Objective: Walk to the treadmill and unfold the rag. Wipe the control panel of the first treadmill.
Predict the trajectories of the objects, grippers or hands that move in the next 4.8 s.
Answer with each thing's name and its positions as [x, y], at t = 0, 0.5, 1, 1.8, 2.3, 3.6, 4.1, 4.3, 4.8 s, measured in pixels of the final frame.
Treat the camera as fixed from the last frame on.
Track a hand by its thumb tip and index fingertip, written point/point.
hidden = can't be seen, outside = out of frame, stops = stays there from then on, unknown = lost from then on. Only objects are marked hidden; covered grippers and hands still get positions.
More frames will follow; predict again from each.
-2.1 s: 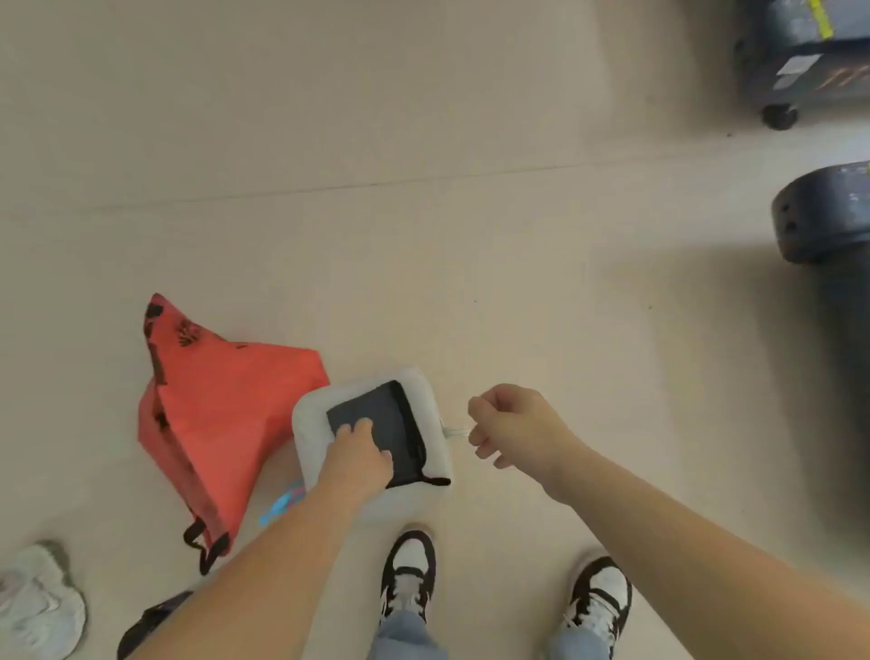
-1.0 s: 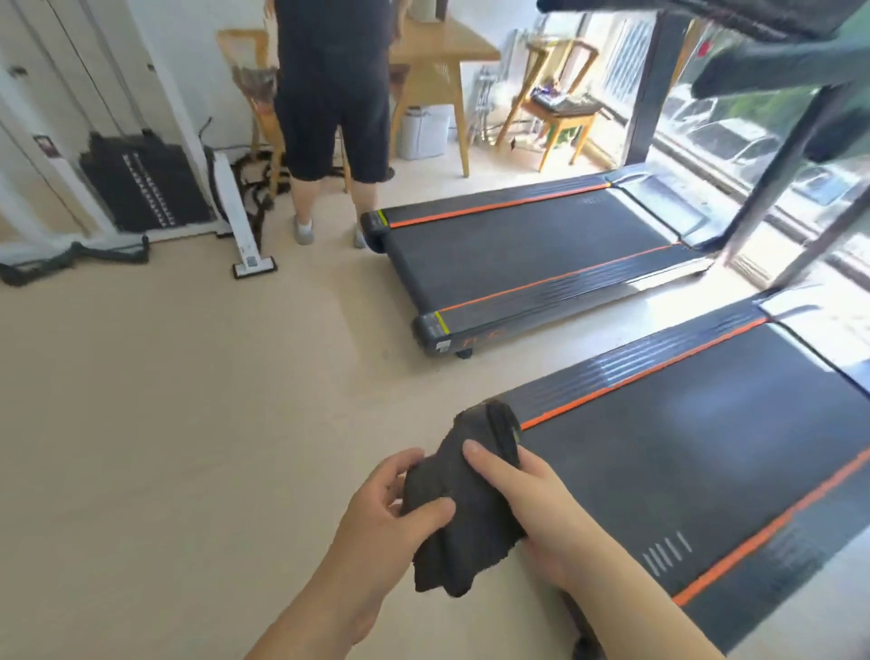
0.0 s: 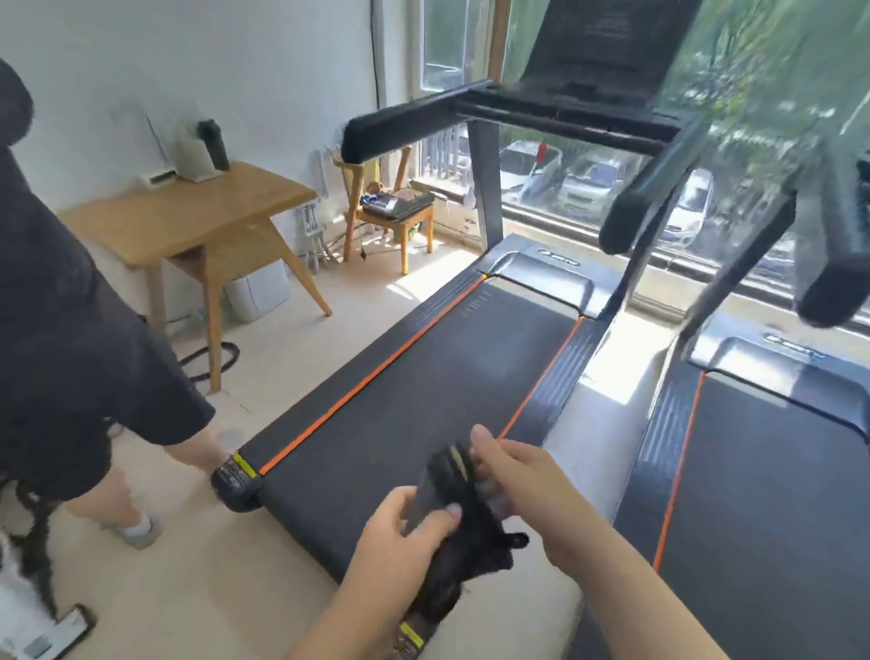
dark gray and green rag: [462, 524] [420, 240] [450, 49] [539, 31] outside [597, 9] [603, 12] outside outside
left hand: [469, 517]/[449, 505] [426, 238]/[424, 229] [443, 28]/[453, 40] [539, 19]/[543, 27] outside [587, 18]/[608, 0] [589, 22]/[610, 9] outside [595, 12]/outside
right hand: [471, 421]/[475, 482] [430, 225]/[436, 244] [468, 38]/[474, 60] [580, 17]/[582, 24] outside outside stops

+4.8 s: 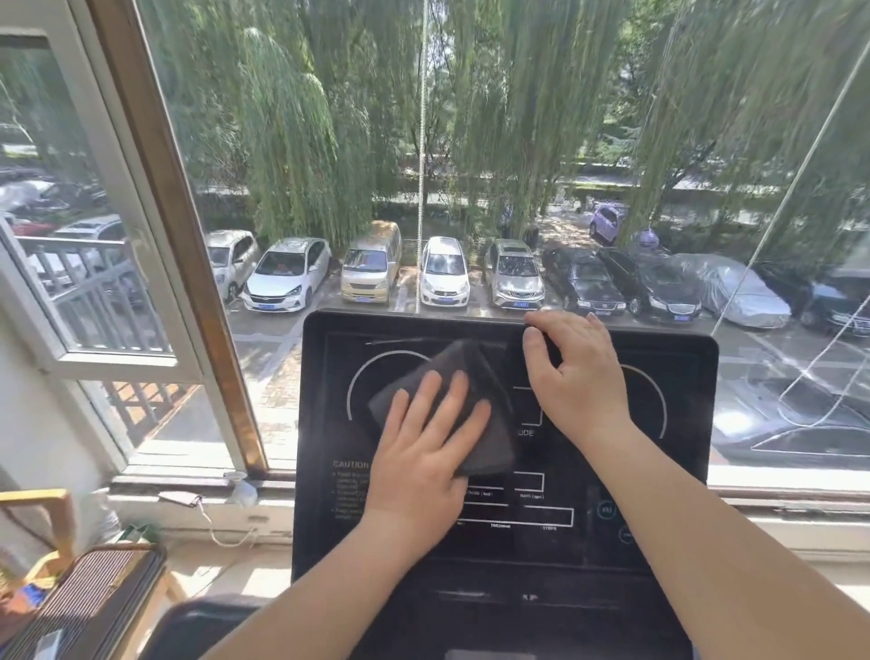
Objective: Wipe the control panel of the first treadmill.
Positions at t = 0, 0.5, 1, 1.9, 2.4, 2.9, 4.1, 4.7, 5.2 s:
dark gray and green rag: [451, 408] [386, 452] [386, 402] [601, 373] [677, 432] [654, 445] [529, 440] [338, 456] [434, 525]
left hand: [450, 465]/[482, 404] [382, 514]/[412, 443] [403, 465]/[414, 388] [622, 433]/[634, 362] [686, 482]/[714, 425] [655, 502]/[691, 446] [485, 470]/[539, 432] [340, 512]/[330, 447] [409, 584]/[427, 519]
right hand: [535, 329]/[526, 321] [514, 346]/[532, 319] [523, 338]/[527, 317] [692, 336]/[659, 329] [724, 301]/[658, 324] [694, 314]/[658, 347] [653, 346]/[645, 327] [472, 353]/[481, 318] [691, 549]/[712, 498]

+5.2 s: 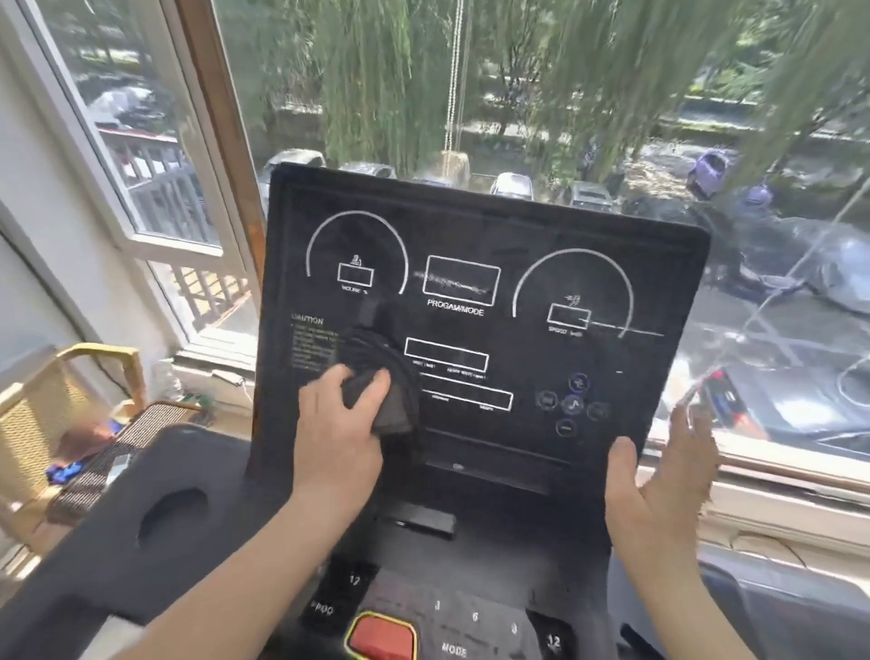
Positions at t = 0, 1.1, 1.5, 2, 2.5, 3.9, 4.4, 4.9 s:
dark gray and green rag: [381, 388] [517, 453] [614, 467] [608, 481] [668, 347] [577, 607] [496, 535] [603, 541]
left hand: [348, 432]/[374, 381] [463, 453]/[515, 431] [563, 487]/[619, 460] [555, 476]/[614, 472] [612, 380]/[671, 346] [586, 620]/[555, 519] [455, 580]/[484, 520] [538, 581]/[585, 513]
right hand: [620, 444]/[669, 409] [638, 478]/[604, 467] [619, 489]/[596, 481] [663, 475]/[605, 483] [709, 452]/[632, 443] [635, 560]/[610, 561] [618, 529]/[600, 550] [662, 532]/[612, 550]

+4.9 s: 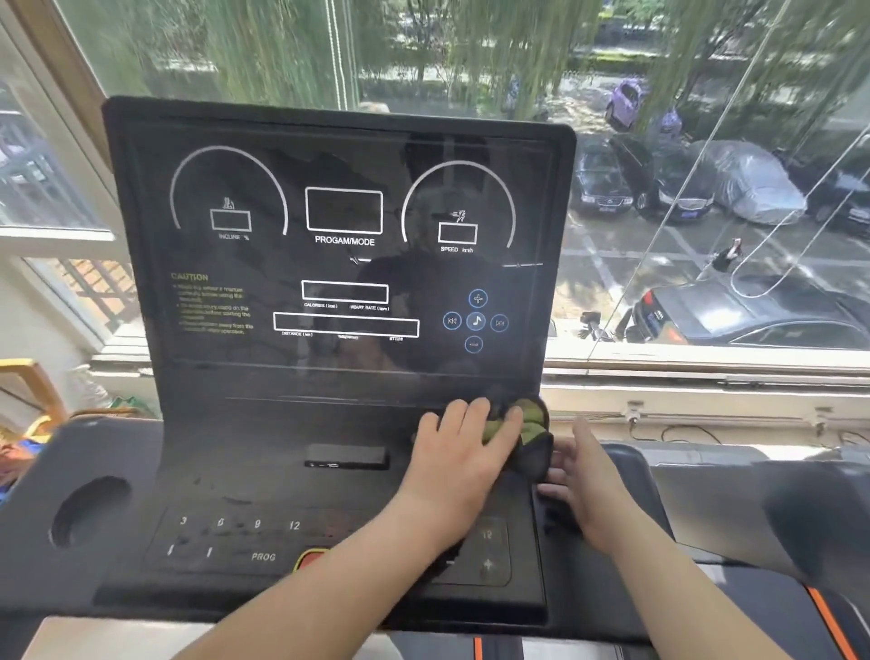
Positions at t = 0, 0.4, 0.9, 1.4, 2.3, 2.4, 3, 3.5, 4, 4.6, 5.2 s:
dark gray and green rag: [517, 435] [348, 411] [544, 492] [395, 505] [226, 505] [218, 474] [373, 460] [481, 408] [231, 354] [310, 225] [227, 141]
left hand: [464, 483]/[499, 416] [325, 449]/[327, 400] [533, 550]/[538, 494] [378, 561]/[371, 507] [206, 552]/[208, 496] [200, 510]/[195, 460] [343, 507]/[364, 450] [433, 438]/[471, 391] [204, 394]/[201, 332] [272, 252]/[291, 198] [234, 188]/[198, 131]
right hand: [569, 420]/[532, 446] [546, 389]/[520, 406] [571, 455]/[546, 464] [512, 498]/[516, 478] [275, 468]/[262, 474] [277, 459]/[258, 464] [447, 436]/[460, 413] [547, 414]/[522, 435] [317, 350]/[302, 350] [338, 113]/[367, 106] [355, 109]/[364, 98]

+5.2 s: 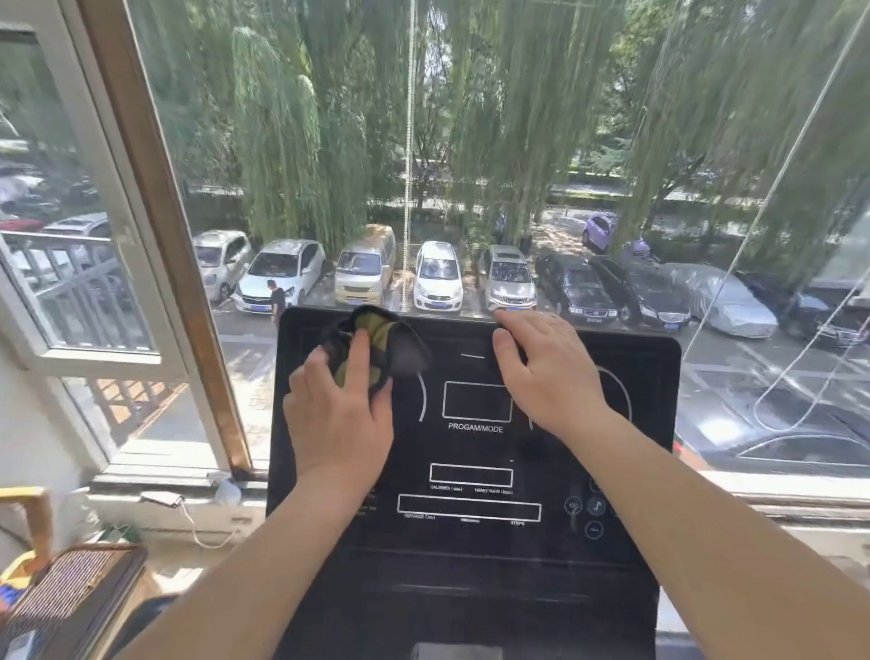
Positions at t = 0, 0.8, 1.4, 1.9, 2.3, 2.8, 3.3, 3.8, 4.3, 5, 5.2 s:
dark gray and green rag: [381, 344] [410, 310] [674, 518] [558, 497] [354, 565] outside outside [528, 655] [575, 570] outside outside
left hand: [381, 383]/[358, 337] [418, 345]/[390, 296] [632, 548]/[666, 503] [525, 546]/[554, 489] [315, 638]/[343, 560] outside outside outside/[507, 656] [557, 630]/[557, 562] outside outside/[580, 648]
right hand: [503, 330]/[497, 312] [619, 331]/[609, 333] [695, 430]/[673, 465] [675, 529]/[663, 532] [482, 607]/[476, 634] outside outside [678, 640]/[653, 614] [697, 632]/[645, 621] [675, 653]/[638, 658] outside

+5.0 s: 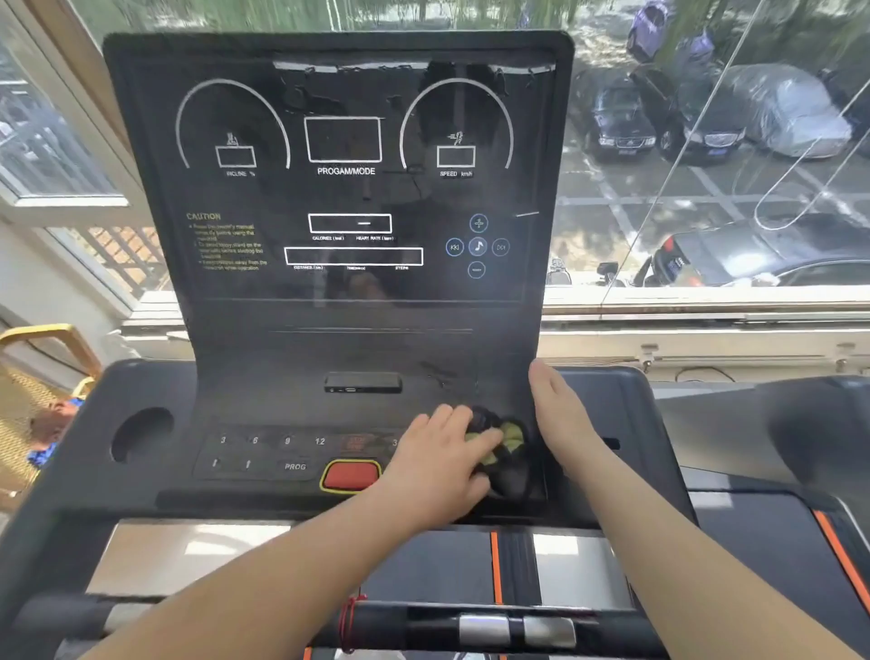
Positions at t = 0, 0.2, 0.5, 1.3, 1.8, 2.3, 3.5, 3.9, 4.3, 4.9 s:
dark gray and green rag: [500, 449] [476, 394] [495, 522] [263, 478] [300, 363] [545, 446] [353, 545] [285, 371] [394, 395] [376, 382]
left hand: [478, 468]/[492, 426] [454, 421]/[469, 370] [466, 545]/[475, 507] [245, 491]/[261, 457] [283, 370]/[301, 347] [526, 458]/[551, 428] [351, 540]/[375, 525] [305, 356]/[299, 361] [386, 370]/[408, 356] [350, 390]/[375, 411]
right hand: [539, 361]/[518, 374] [547, 393]/[524, 418] [531, 453]/[512, 449] [360, 495]/[340, 494] [439, 396]/[440, 384] [578, 433]/[582, 413] [377, 513]/[413, 532] [489, 388]/[492, 389] [425, 361]/[408, 386] [373, 321]/[394, 354]

